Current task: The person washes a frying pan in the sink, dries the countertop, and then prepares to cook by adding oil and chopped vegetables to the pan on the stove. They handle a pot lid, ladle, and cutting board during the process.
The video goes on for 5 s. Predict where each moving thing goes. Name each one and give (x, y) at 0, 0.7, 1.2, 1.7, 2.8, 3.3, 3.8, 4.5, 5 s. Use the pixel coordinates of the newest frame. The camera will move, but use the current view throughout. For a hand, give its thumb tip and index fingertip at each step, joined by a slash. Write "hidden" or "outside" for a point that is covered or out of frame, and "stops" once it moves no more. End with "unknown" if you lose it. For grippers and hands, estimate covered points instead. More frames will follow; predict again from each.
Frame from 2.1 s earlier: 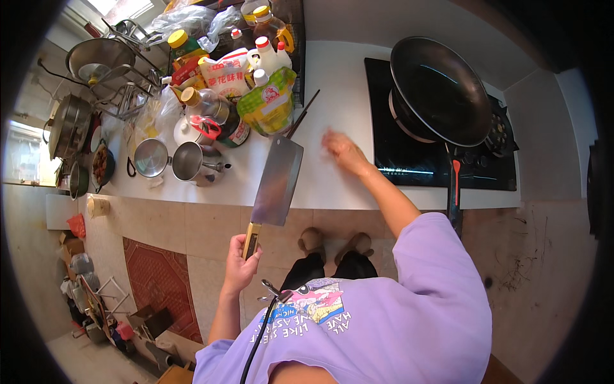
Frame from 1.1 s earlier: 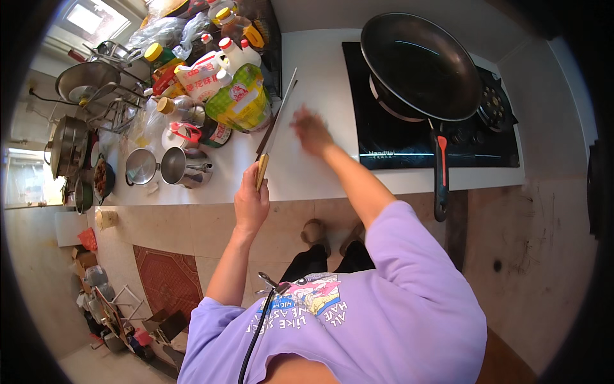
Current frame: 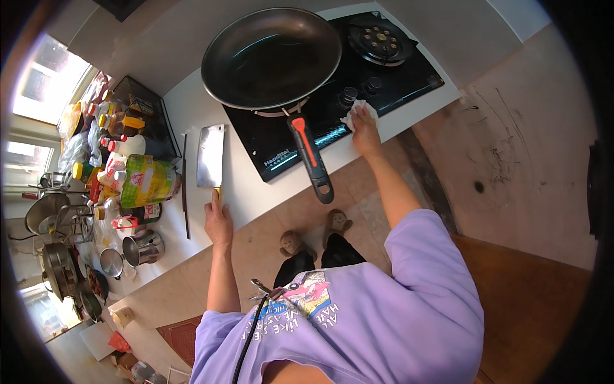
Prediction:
crumpled white wiping cloth: (359, 115) (401, 98) (391, 99) (347, 120) (266, 176) (245, 231) (202, 219) (181, 230) (173, 225)
left hand: (225, 208)/(214, 191) (225, 212)/(214, 198) (254, 218)/(247, 203) (261, 234)/(254, 221) (245, 267)/(238, 258) (247, 276)/(239, 268) (235, 285)/(223, 279) (238, 296)/(228, 292) (228, 275)/(221, 270)
right hand: (355, 127)/(347, 113) (393, 107)/(391, 91) (384, 105)/(380, 96) (342, 130)/(337, 117) (259, 161)/(250, 145) (256, 232)/(240, 229) (212, 221)/(204, 218) (183, 231)/(182, 230) (264, 238)/(259, 231)

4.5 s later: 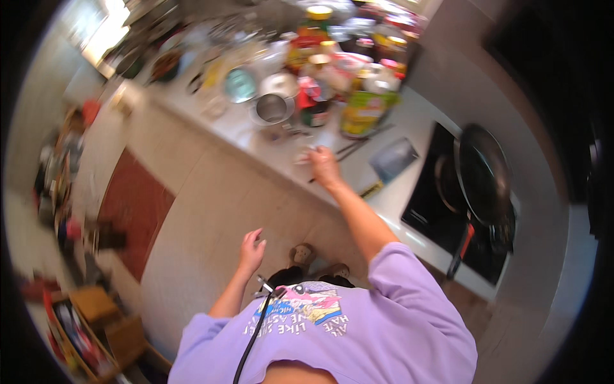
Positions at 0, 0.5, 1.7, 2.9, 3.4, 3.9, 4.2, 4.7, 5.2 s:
steel oil pot with spout and hinged lid: (273, 114) (273, 114) (273, 114) (264, 135) (274, 124) (270, 131) stops
steel wok lid with red handle: hidden hidden hidden hidden (265, 336) (265, 336) (265, 336) (264, 336) (255, 355)
left hand: (263, 242)/(259, 230) (286, 224)/(285, 214) (236, 123)/(235, 111) (244, 129)/(245, 120) (246, 116)/(248, 113) (237, 202)/(249, 192) (209, 239)/(223, 238) (202, 238)/(212, 235) (202, 240)/(211, 237)
right hand: (305, 158)/(303, 156) (361, 242)/(361, 234) (324, 207)/(328, 198) (299, 158)/(302, 153) (297, 172)/(310, 169) (243, 319)/(246, 323) (235, 331)/(239, 337) (260, 337)/(264, 337) (240, 362)/(249, 367)

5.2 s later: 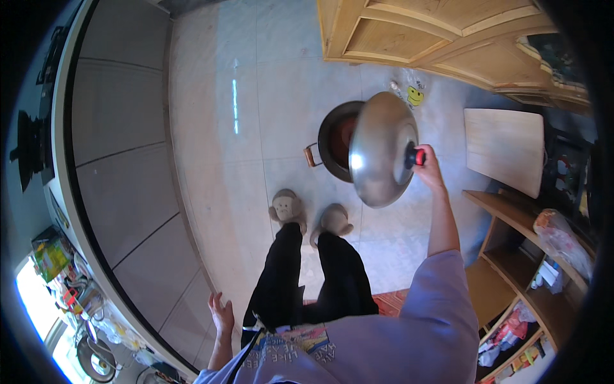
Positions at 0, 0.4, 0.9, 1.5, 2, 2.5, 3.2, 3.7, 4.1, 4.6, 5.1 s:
steel wok lid with red handle: (386, 150) (438, 196) (215, 279) (164, 369) (127, 347) (122, 341) stops
long steel ladle: hidden hidden hidden outside outside outside outside outside outside outside (274, 376)
left hand: (228, 303)/(220, 294) (235, 306)/(227, 299) (235, 355)/(231, 342) outside/(191, 380) (156, 368)/(151, 360) (145, 349)/(142, 341) (226, 371)/(225, 365) (243, 378)/(244, 372) (232, 371)/(232, 366) (211, 359)/(214, 353) (202, 346)/(203, 327)
right hand: (418, 166)/(418, 148) (452, 213)/(448, 192) (247, 270)/(229, 257) (166, 355)/(166, 350) (126, 330)/(129, 330) (109, 326)/(117, 327) outside outside outside outside (322, 381)/(312, 371)

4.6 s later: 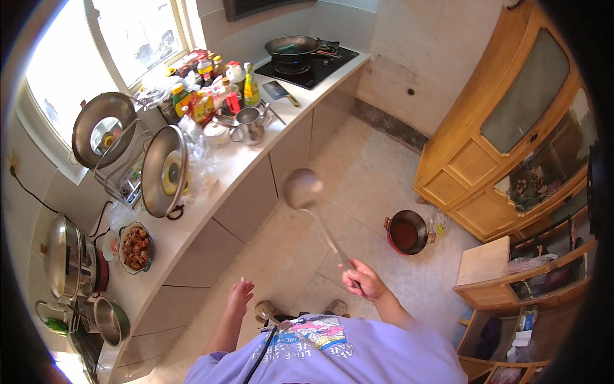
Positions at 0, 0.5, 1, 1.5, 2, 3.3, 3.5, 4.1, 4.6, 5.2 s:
steel oil pot with spout and hinged lid: (249, 124) (249, 124) (249, 124) (242, 131) (249, 124) (394, 193) (394, 196) (395, 197) (394, 197) (400, 199)
long steel ladle: (319, 223) (417, 216) (390, 140) (379, 122) (382, 140) (423, 237) (423, 235) (421, 230) (413, 226) (413, 225)
left hand: (243, 279)/(247, 279) (312, 230)/(302, 232) (292, 161)/(284, 166) (229, 152)/(216, 150) (234, 145)/(236, 149) (375, 200)/(377, 196) (377, 203)/(380, 198) (379, 202)/(381, 199) (378, 203)/(381, 200) (384, 204)/(386, 202)
right hand: (349, 272)/(341, 265) (426, 254)/(418, 249) (411, 170)/(402, 168) (404, 147)/(396, 148) (398, 168)/(391, 167) (414, 254)/(417, 253) (415, 250)/(419, 248) (413, 243)/(417, 241) (407, 237)/(407, 236) (412, 238)/(412, 236)

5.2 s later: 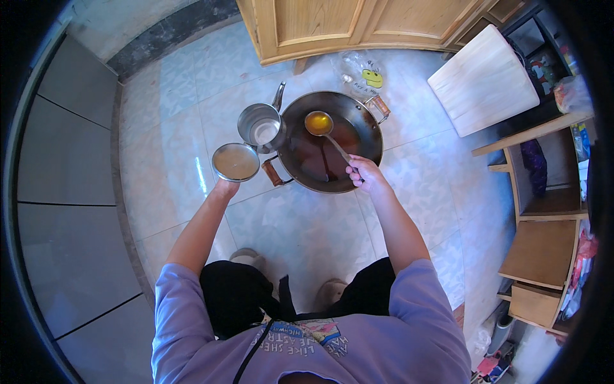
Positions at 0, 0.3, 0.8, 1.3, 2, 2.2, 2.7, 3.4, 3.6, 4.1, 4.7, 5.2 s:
steel oil pot with spout and hinged lid: (261, 127) (275, 120) (290, 116) (304, 114) (295, 114) (284, 113) (271, 115) (278, 119) (279, 118) (296, 116) (313, 118) (312, 118)
long steel ladle: (332, 139) (352, 135) (376, 127) (346, 114) (353, 125) (364, 141) (370, 166) (339, 170) (347, 160) (380, 140) (365, 123) (343, 111)
left hand: (246, 160)/(247, 152) (262, 152)/(260, 142) (279, 144)/(278, 135) (294, 139)/(293, 130) (288, 150)/(281, 130) (278, 150)/(271, 132) (262, 151)/(257, 136) (265, 154)/(262, 138) (266, 149)/(264, 138) (284, 141)/(283, 132) (297, 141)/(298, 133) (300, 143)/(297, 128)
right hand: (351, 162)/(347, 155) (376, 157)/(372, 150) (414, 153)/(405, 145) (383, 160)/(379, 142) (385, 177)/(380, 160) (387, 181)/(384, 169) (394, 192)/(390, 180) (365, 191)/(360, 185) (377, 185)/(370, 178) (419, 166)/(410, 159) (417, 161)/(405, 149) (390, 187)/(386, 154)

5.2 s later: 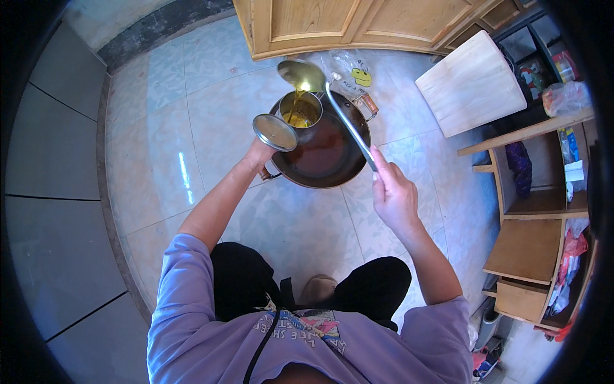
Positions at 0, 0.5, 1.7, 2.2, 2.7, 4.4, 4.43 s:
steel oil pot with spout and hinged lid: (300, 112) (284, 111) (272, 115) (284, 115) (298, 117) (270, 115) (271, 115)
long steel ladle: (335, 105) (358, 136) (335, 157) (360, 143) (353, 120) (338, 149) (337, 150)
left hand: (288, 137)/(285, 122) (270, 145)/(267, 129) (257, 141)/(257, 133) (269, 148)/(268, 132) (283, 143)/(283, 132) (254, 140)/(254, 135) (254, 139)/(255, 134)
right hand: (379, 181)/(376, 148) (387, 181)/(381, 169) (357, 182)/(352, 177) (393, 167)/(386, 162) (399, 155)/(391, 146) (352, 178)/(354, 168) (352, 178)/(353, 168)

